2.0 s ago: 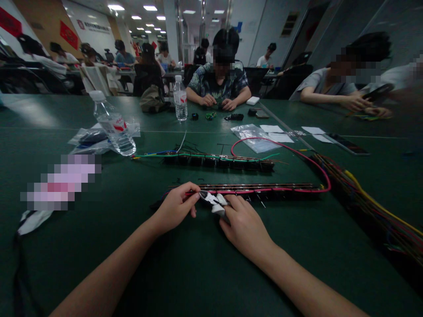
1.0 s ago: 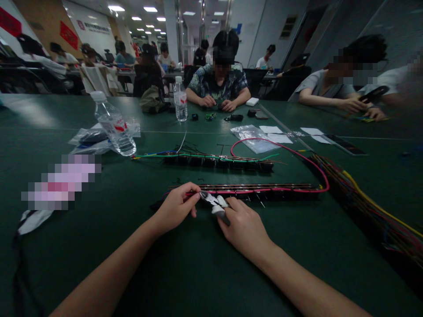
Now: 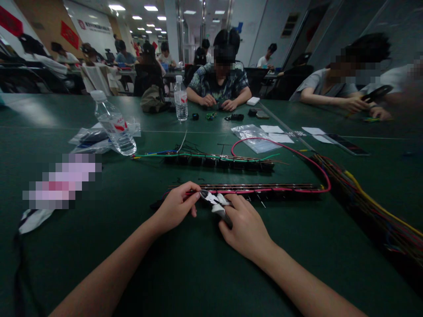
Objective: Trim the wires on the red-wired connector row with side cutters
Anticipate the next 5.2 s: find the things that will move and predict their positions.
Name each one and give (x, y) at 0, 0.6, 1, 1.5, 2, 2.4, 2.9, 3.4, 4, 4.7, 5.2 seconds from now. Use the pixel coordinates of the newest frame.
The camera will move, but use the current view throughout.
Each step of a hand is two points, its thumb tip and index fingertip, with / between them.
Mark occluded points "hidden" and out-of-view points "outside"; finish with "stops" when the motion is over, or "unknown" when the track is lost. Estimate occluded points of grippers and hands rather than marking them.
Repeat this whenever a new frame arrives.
right hand: (224, 219)/(222, 216) (224, 219)/(221, 215) (223, 218)/(221, 216) (223, 217)/(222, 216) (222, 217)/(224, 217) (222, 217)/(224, 217) (222, 217)/(224, 217) (224, 215)/(225, 215) (223, 213)/(220, 213) (230, 208)/(217, 205) (234, 210)/(218, 205)

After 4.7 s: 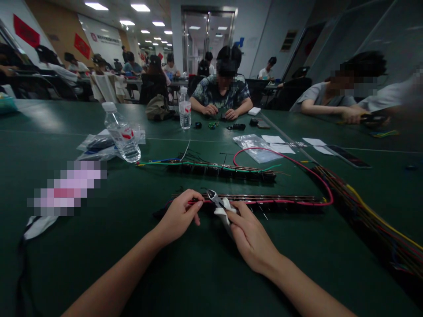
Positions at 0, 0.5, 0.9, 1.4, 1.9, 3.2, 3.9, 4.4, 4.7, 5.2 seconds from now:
white-handled side cutters: (222, 207) (224, 209) (223, 209) (222, 211) (222, 211) (220, 215) stops
right hand: (232, 220)/(218, 216) (236, 222)/(219, 216) (235, 223)/(219, 217) (235, 224)/(219, 218) (236, 223)/(219, 218) (231, 238)/(224, 231) (234, 238)/(222, 227) (232, 234)/(224, 227) (226, 226)/(224, 225) (232, 233)/(224, 225)

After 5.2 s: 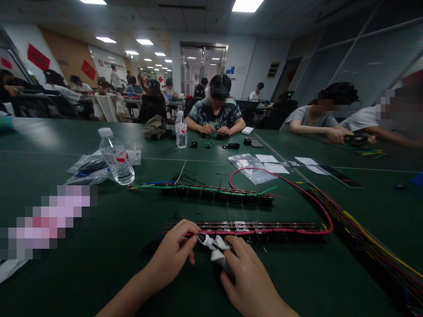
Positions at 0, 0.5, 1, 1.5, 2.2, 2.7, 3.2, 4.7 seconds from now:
right hand: (229, 269)/(219, 259) (226, 265)/(219, 260) (226, 264)/(219, 261) (226, 263)/(218, 261) (224, 259)/(219, 258) (226, 258)/(221, 258) (225, 257)/(221, 257) (224, 263)/(217, 260)

